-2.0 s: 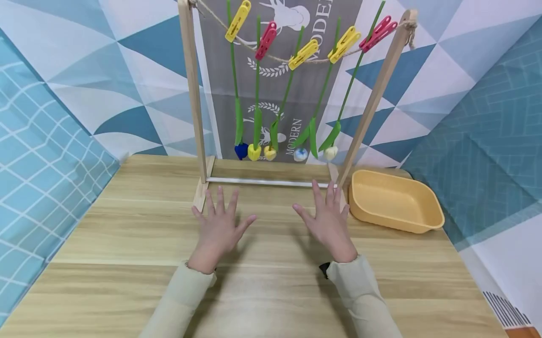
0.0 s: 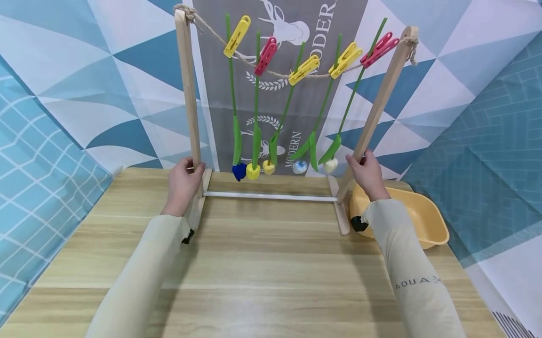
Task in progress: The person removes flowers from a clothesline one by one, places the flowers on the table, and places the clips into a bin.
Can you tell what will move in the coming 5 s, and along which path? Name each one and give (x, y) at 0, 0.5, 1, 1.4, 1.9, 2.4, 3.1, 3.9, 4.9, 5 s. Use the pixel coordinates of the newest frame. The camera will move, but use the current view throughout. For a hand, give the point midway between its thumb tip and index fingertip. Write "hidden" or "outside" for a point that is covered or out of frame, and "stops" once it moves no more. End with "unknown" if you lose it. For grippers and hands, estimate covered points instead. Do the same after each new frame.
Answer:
wooden clothesline rack: (271, 197) (270, 196) (270, 197) (271, 201) (272, 204) (273, 203) (272, 208) stops
left hand: (194, 161) (194, 163) (193, 166) (193, 168) (193, 172) (193, 171) (185, 169) (199, 160) (209, 133) (209, 128)
right hand: (349, 154) (351, 154) (351, 158) (354, 159) (356, 161) (355, 161) (367, 163) (349, 161) (305, 131) (300, 124)

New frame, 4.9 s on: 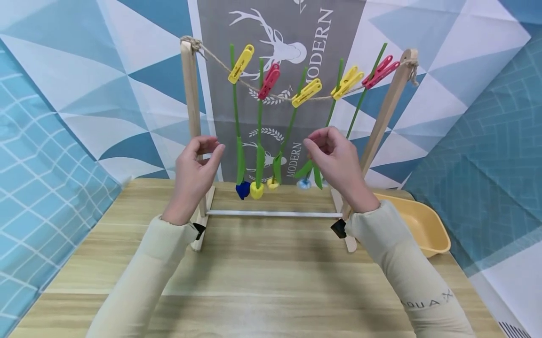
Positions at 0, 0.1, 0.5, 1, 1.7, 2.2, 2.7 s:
left hand: (214, 142) (215, 138) (220, 123) (229, 108) stops
right hand: (302, 140) (297, 134) (270, 100) (245, 58) (233, 48) (232, 55) (233, 56)

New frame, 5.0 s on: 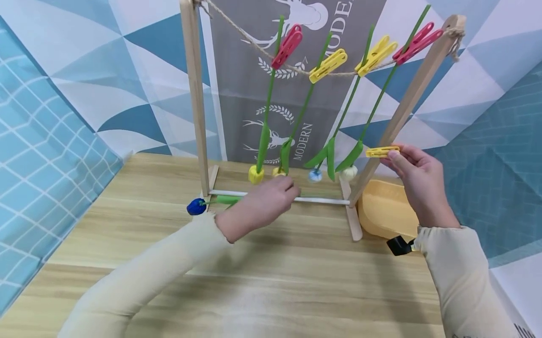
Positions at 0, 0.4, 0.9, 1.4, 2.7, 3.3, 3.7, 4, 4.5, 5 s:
dark blue tulip: (252, 200) (262, 211) (270, 218) (272, 223) (270, 226) (271, 225) (275, 218) (277, 218) (279, 223) (279, 223)
yellow clothespin: (382, 152) (390, 173) (388, 191) (378, 200) (375, 208) (374, 208) stops
left hand: (288, 197) (290, 212) (298, 221) (300, 228) (299, 232) (298, 233) (298, 234) (292, 232) (278, 217) (256, 199)
right hand: (386, 148) (395, 170) (391, 190) (380, 198) (371, 214) (370, 211) (369, 199) (364, 192) (350, 187) (337, 172)

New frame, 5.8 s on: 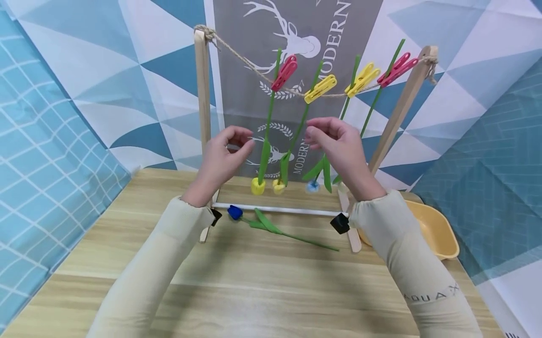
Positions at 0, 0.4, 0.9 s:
left hand: (248, 138) (252, 114) (260, 101)
right hand: (303, 126) (297, 89) (287, 60)

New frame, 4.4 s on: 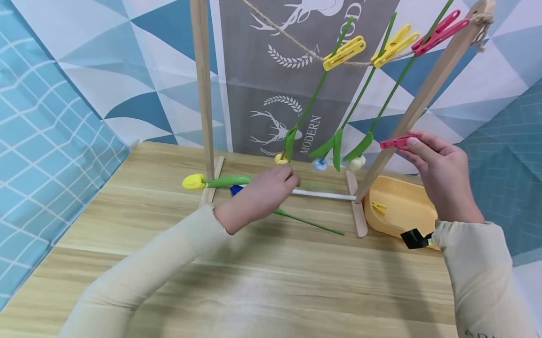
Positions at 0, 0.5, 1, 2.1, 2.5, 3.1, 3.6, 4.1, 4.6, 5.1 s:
bright yellow tulip: (263, 181) (263, 204) (265, 218) (269, 224) stops
red clothespin: (398, 142) (398, 163) (392, 187) (380, 194) (380, 193) (381, 196) (380, 197) (385, 200) stops
left hand: (284, 184) (288, 206) (291, 223) (294, 234) (295, 234) (294, 234) (292, 233) (290, 233) (285, 231) (280, 225)
right hand: (406, 135) (407, 159) (398, 183) (383, 193) (384, 193) (384, 201) (385, 201) (384, 191) (370, 188) (357, 192)

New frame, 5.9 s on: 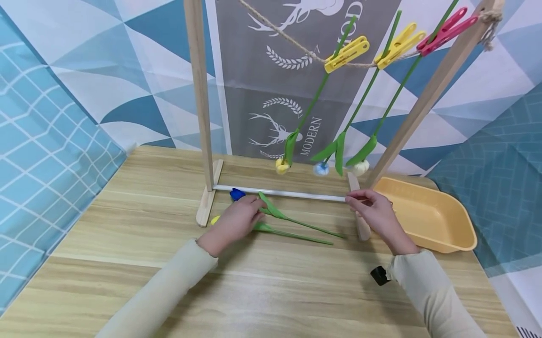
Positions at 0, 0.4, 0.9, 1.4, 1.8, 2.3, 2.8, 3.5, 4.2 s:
left hand: (260, 214) (253, 203) (248, 192) (251, 176) (259, 161) (268, 145) (278, 125) (293, 108) (305, 103)
right hand: (344, 197) (339, 194) (334, 185) (331, 168) (330, 155) (331, 140) (338, 112) (369, 48) (363, 36)

